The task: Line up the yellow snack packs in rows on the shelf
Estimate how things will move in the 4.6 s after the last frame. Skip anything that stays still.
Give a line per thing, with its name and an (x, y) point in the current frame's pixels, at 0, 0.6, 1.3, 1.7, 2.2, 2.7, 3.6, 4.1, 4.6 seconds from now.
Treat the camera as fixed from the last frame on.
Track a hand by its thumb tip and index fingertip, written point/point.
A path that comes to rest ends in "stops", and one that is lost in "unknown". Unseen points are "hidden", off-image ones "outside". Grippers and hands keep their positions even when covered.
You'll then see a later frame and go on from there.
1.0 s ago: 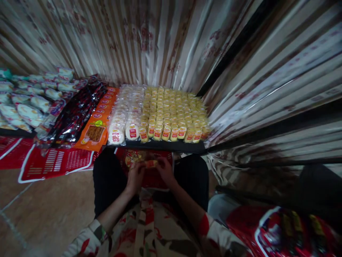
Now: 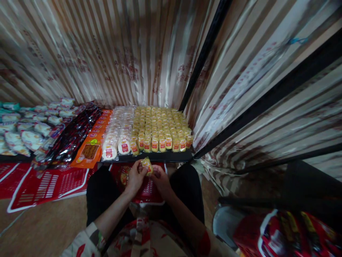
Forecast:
yellow snack pack: (147, 167) (138, 149) (142, 146) stops
left hand: (147, 166)/(144, 161) (138, 151)/(136, 147) (138, 151)/(139, 149) (134, 149)/(131, 144) (134, 149)/(135, 144) (135, 150)/(134, 145) (140, 148)/(135, 146) stops
right hand: (149, 173)/(149, 168) (145, 156)/(143, 150) (144, 152)/(145, 149) (143, 151)/(145, 150) (143, 150)/(144, 153) (143, 150)/(143, 150) (152, 145)/(153, 148) (149, 149)/(150, 150) (150, 148)/(151, 150)

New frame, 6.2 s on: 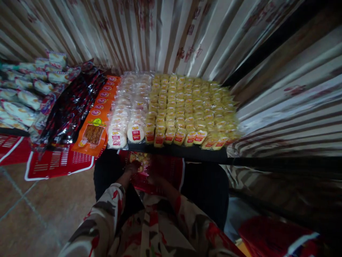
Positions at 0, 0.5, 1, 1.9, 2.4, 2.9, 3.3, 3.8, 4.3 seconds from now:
yellow snack pack: hidden hidden (144, 167) (166, 169) (192, 153) (199, 142) (198, 140) stops

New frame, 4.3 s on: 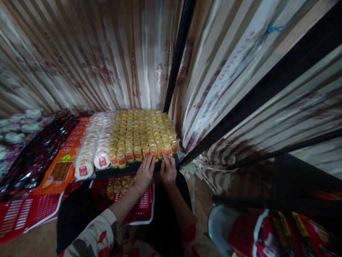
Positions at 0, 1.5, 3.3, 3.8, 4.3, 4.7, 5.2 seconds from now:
yellow snack pack: hidden hidden hidden hidden (122, 185) (141, 183) (163, 159)

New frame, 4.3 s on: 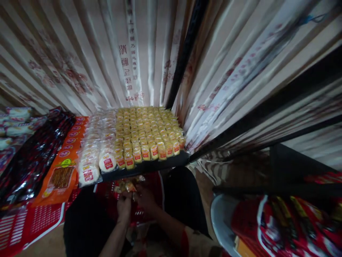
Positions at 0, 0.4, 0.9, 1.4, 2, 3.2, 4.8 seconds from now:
yellow snack pack: (130, 187) (151, 183) (172, 157) (182, 148) (185, 146) (183, 145) (183, 144)
right hand: (133, 193)/(132, 188) (156, 190)/(154, 182) (177, 180)/(180, 167) (180, 174)/(185, 161) (177, 167)/(186, 155) (176, 164)/(185, 153) (175, 161)/(184, 150)

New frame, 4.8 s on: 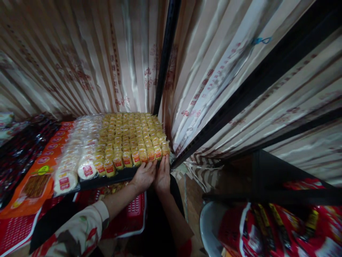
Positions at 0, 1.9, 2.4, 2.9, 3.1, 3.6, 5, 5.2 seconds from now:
yellow snack pack: hidden hidden hidden (118, 201) (117, 202) (117, 204) (159, 158) (158, 157)

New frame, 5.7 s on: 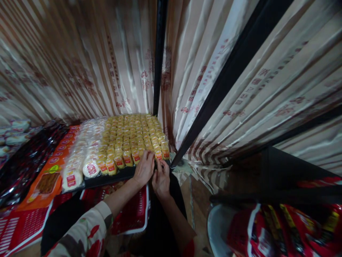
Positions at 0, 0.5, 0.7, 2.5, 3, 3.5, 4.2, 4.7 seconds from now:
yellow snack pack: hidden hidden hidden hidden hidden (121, 190) (123, 195) (128, 192)
left hand: (153, 160)/(156, 154) (150, 168)/(156, 157) (150, 167)/(156, 157) (105, 182)/(111, 179) unknown

